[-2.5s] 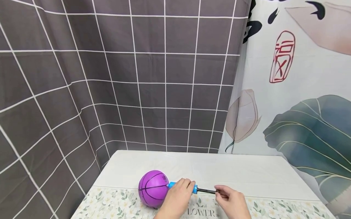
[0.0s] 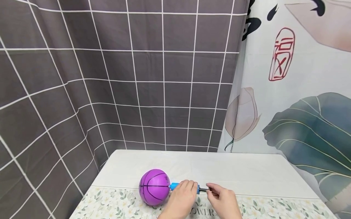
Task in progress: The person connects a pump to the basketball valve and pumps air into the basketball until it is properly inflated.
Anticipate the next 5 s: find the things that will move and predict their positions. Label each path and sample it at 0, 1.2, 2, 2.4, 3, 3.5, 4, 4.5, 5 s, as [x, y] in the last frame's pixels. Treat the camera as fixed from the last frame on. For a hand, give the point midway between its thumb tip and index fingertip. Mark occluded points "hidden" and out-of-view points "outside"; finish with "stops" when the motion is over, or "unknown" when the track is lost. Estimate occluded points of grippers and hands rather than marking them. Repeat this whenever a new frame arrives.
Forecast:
right hand: [210, 189] [223, 190] [217, 192] [228, 193] [213, 190] [216, 191] [228, 190] [210, 189] [226, 191]

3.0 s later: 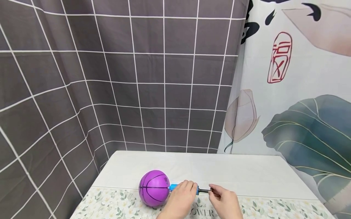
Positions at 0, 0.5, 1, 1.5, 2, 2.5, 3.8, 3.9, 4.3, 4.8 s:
left hand: [195, 192] [193, 189] [191, 185] [198, 190] [194, 188] [193, 187] [193, 188] [193, 188] [197, 191] [192, 187]
right hand: [213, 190] [216, 191] [227, 190] [210, 190] [226, 192] [225, 190] [226, 191] [222, 190] [208, 190] [219, 189]

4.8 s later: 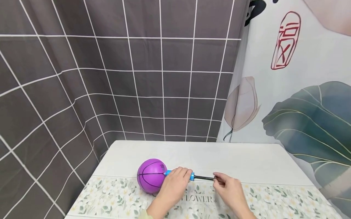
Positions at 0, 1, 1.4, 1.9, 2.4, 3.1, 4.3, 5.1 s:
right hand: [217, 179] [212, 175] [206, 176] [223, 176] [219, 174] [205, 175] [224, 174] [208, 177]

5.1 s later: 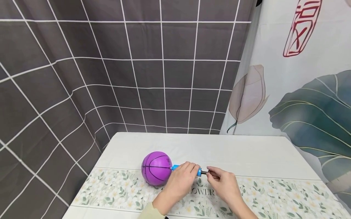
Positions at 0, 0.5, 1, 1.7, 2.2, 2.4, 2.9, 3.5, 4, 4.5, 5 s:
right hand: [210, 172] [228, 173] [221, 169] [209, 169] [228, 169] [232, 168] [221, 168] [211, 171] [229, 171] [217, 170] [213, 170]

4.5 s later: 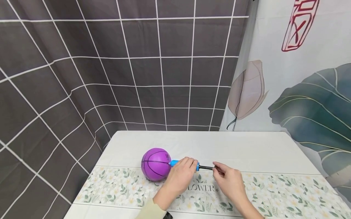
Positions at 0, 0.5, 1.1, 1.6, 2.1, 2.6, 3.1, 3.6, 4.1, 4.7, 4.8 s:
right hand: [216, 167] [212, 167] [227, 166] [210, 166] [226, 166] [221, 165] [212, 167] [230, 167] [214, 166] [208, 167] [208, 167]

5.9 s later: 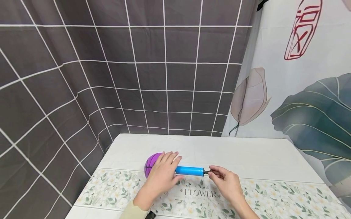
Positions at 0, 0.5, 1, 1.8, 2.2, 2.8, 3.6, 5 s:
blue hand pump: [191, 171] [192, 171] [192, 171] [194, 170] [194, 168] [194, 168] [196, 170] [212, 168]
left hand: [185, 167] [173, 168] [173, 167] [174, 166] [175, 165] [175, 165] [174, 166] [170, 165]
right hand: [211, 171] [212, 170] [213, 170] [204, 171] [200, 169] [191, 169] [195, 171] [209, 170]

